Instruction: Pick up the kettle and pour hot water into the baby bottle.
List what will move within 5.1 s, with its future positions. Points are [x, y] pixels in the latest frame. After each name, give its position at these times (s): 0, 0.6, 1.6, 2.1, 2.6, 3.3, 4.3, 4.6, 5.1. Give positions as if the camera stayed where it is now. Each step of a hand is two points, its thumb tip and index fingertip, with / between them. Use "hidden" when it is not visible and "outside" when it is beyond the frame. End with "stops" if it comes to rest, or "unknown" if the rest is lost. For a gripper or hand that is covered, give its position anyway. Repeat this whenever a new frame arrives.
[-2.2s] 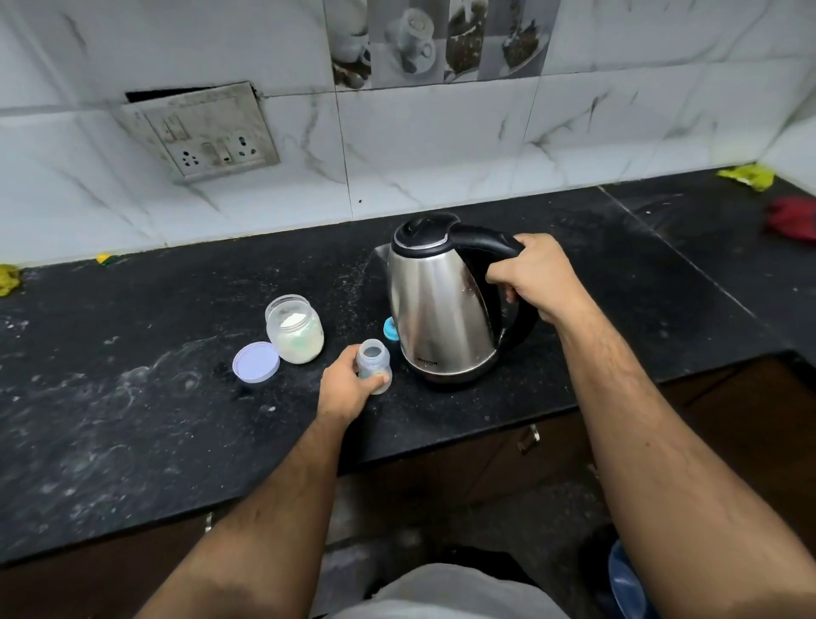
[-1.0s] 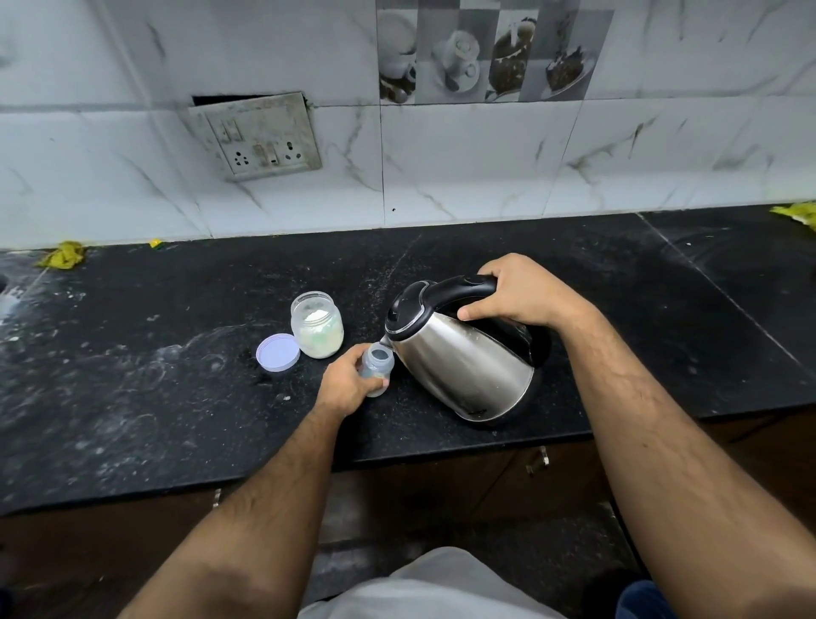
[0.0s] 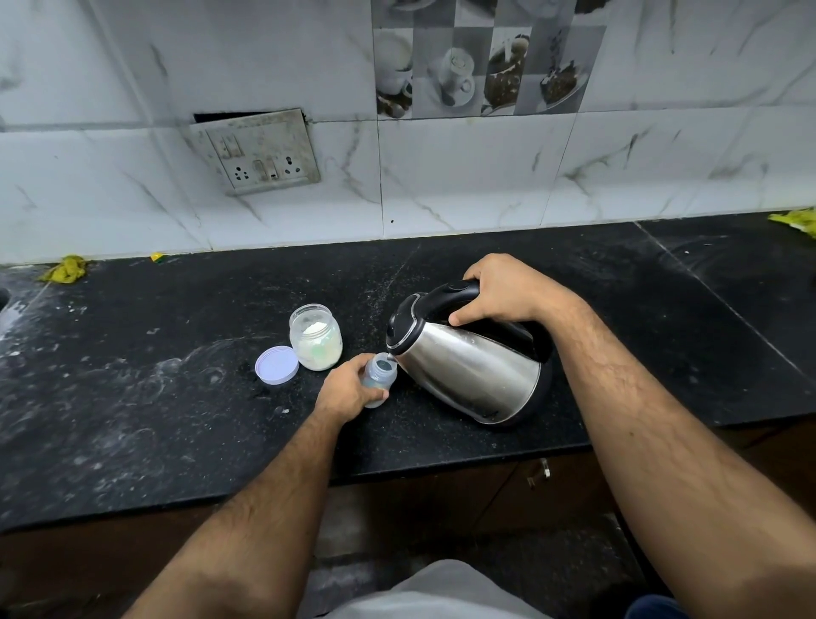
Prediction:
steel electric kettle with black handle: [467, 359] [467, 352] [465, 346] [463, 344] [463, 343] [462, 341] [460, 339] [460, 341] [457, 354]
right hand: [448, 323]/[473, 308] [442, 316]/[468, 298] [435, 314]/[455, 282] [432, 310]/[448, 277] [430, 308]/[448, 276] [430, 307]/[446, 271] [428, 307]/[444, 273] [425, 307]/[442, 271] [439, 314]/[469, 298]

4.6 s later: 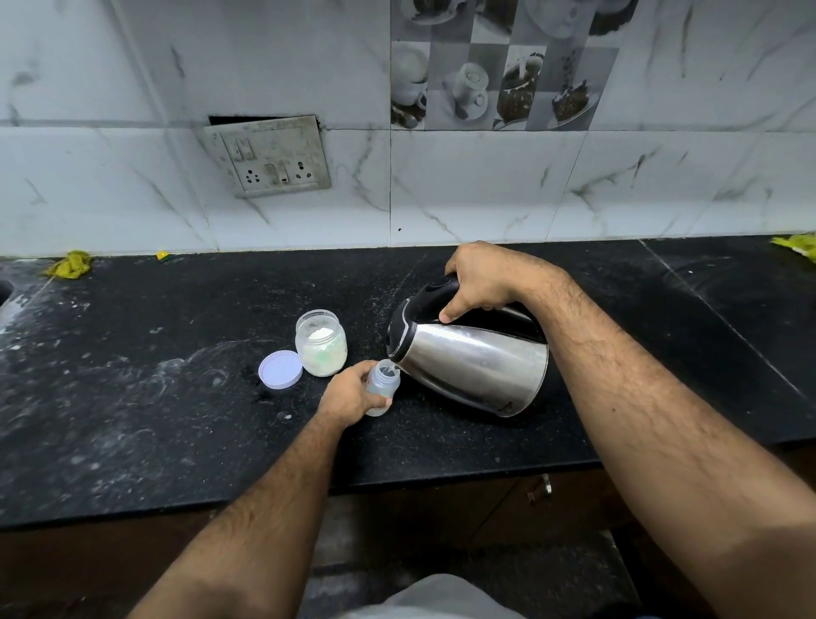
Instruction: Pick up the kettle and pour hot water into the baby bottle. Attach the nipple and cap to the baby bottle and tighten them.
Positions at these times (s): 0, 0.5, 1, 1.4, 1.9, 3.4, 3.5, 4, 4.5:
steel electric kettle with black handle: [472, 354] [467, 367] [450, 361] [445, 319] [417, 248] [398, 269] stops
left hand: [390, 408]/[388, 372] [387, 408]/[385, 372] [382, 412]/[377, 377] [376, 415]/[370, 377] [385, 410]/[378, 378] [387, 394]/[387, 360] [388, 393]/[388, 359] [385, 397]/[385, 364] [387, 404]/[383, 371]
right hand: [437, 318]/[456, 283] [450, 326]/[480, 310] [484, 330]/[488, 321] [492, 297]/[493, 280] [474, 248]/[469, 220] [445, 271]/[455, 244] [456, 282]/[466, 260] [417, 355]/[414, 332] [415, 353]/[414, 336]

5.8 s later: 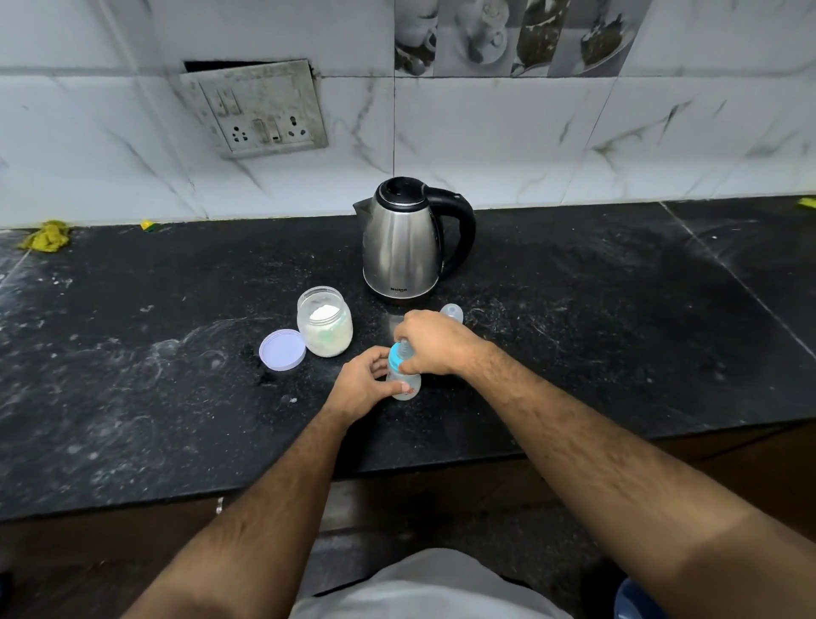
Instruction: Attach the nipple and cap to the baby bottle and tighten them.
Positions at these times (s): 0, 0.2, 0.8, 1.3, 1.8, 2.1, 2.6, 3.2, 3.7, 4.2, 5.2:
right hand: [405, 364]/[409, 353] [390, 364]/[415, 348] [404, 375]/[402, 330] [403, 368]/[402, 343] [402, 367]/[408, 347] [406, 374]/[397, 339] [407, 373]/[392, 344] [407, 378]/[393, 352] [394, 371]/[411, 351] [398, 377]/[399, 355] [421, 372]/[411, 330]

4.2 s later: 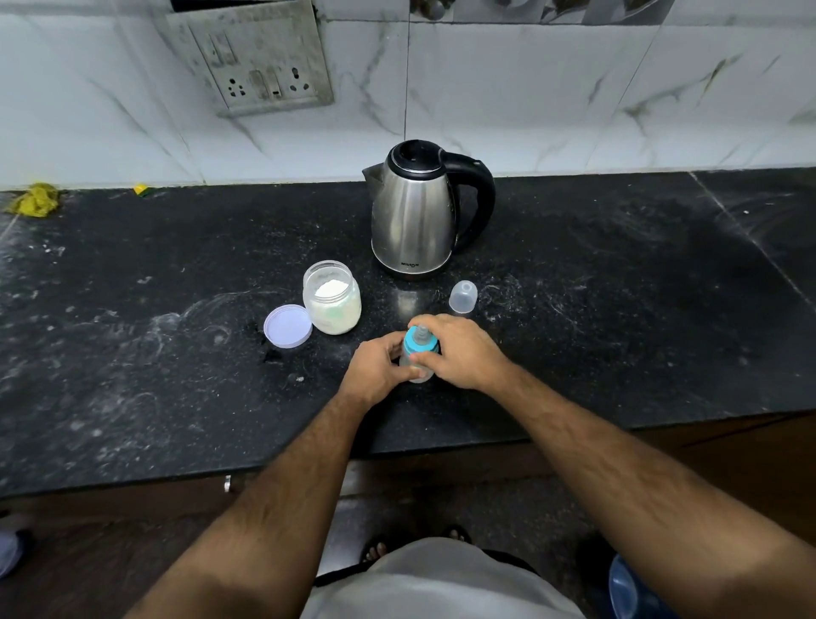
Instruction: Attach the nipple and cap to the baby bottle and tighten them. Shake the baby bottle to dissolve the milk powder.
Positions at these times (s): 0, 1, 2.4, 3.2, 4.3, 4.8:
clear plastic bottle cap: [463, 296] [463, 296] [448, 297] [423, 334] stops
left hand: [426, 376]/[420, 343] [429, 379]/[420, 338] [417, 375]/[409, 340] [415, 369]/[408, 337] [414, 369]/[410, 340] [390, 374]/[384, 348]
right hand: [410, 359]/[411, 336] [435, 354]/[425, 309] [447, 305]/[451, 272] [424, 349]/[417, 317] [423, 348]/[421, 309] [412, 376]/[431, 312]

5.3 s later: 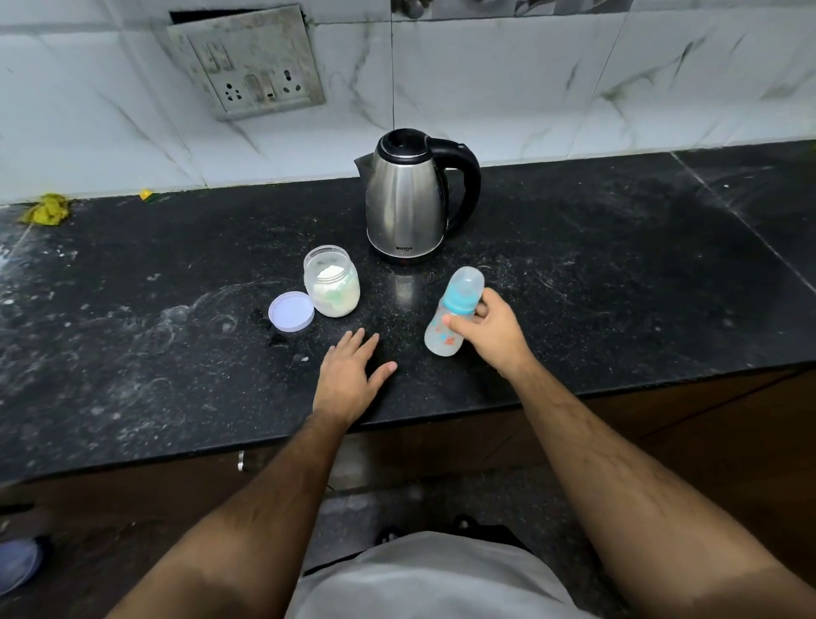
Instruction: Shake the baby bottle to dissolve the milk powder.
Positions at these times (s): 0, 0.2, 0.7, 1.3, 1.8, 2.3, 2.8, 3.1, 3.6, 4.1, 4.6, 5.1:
clear baby bottle with colored print: [447, 329] [464, 323] [471, 311] [479, 302] [480, 300] [467, 324] [465, 316] [462, 327] [471, 306] [468, 310] [458, 332] [455, 328]
bottle nipple with blue ring: [460, 301] [482, 286] [493, 270] [508, 260] [513, 262] [489, 281] [490, 273] [481, 284] [501, 268] [497, 271] [474, 288] [479, 283]
clear plastic bottle cap: [465, 286] [490, 272] [501, 256] [517, 248] [524, 249] [496, 265] [499, 258] [489, 268] [511, 255] [507, 256] [480, 270] [487, 268]
right hand: [443, 321]/[459, 298] [469, 301]/[501, 262] [485, 283]/[514, 240] [495, 274]/[526, 235] [498, 274]/[533, 239] [480, 293]/[508, 247] [483, 285]/[509, 243] [475, 295]/[500, 249] [487, 279]/[518, 244] [482, 284]/[514, 246] [467, 298]/[490, 251] [471, 297]/[498, 251]

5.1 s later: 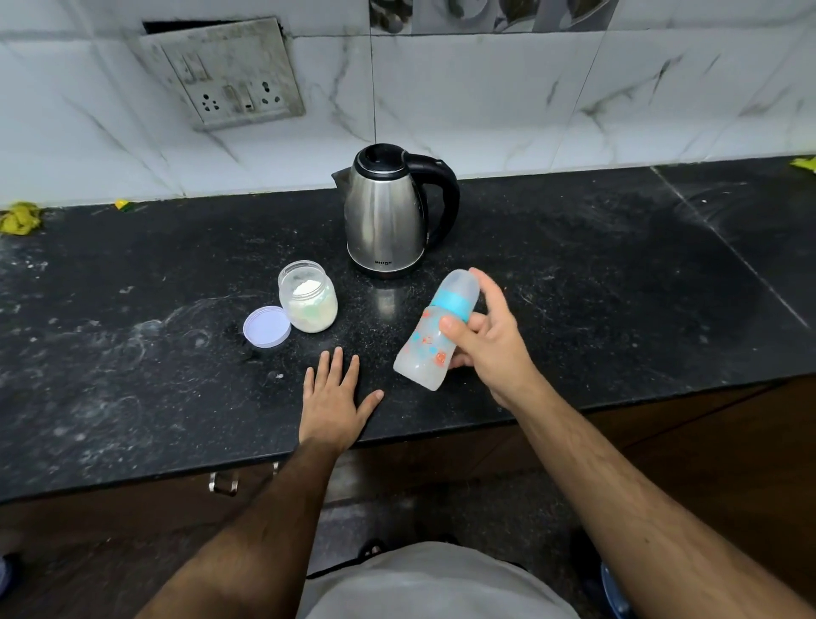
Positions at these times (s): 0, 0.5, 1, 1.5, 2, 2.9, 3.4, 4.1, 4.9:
clear baby bottle with colored print: [427, 350] [428, 346] [443, 328] [430, 351] [425, 350] [431, 348] [441, 325] [424, 356] [437, 327]
bottle nipple with blue ring: [451, 304] [456, 302] [476, 290] [456, 307] [451, 304] [456, 302] [474, 285] [446, 311] [467, 286]
clear plastic bottle cap: [459, 288] [466, 287] [487, 277] [467, 292] [460, 288] [464, 286] [486, 270] [454, 294] [479, 270]
right hand: [442, 319]/[472, 271] [446, 316]/[476, 274] [460, 304]/[493, 269] [443, 322]/[476, 279] [442, 319]/[474, 272] [448, 317]/[475, 269] [457, 299]/[490, 262] [437, 325]/[466, 278] [452, 306]/[488, 257]

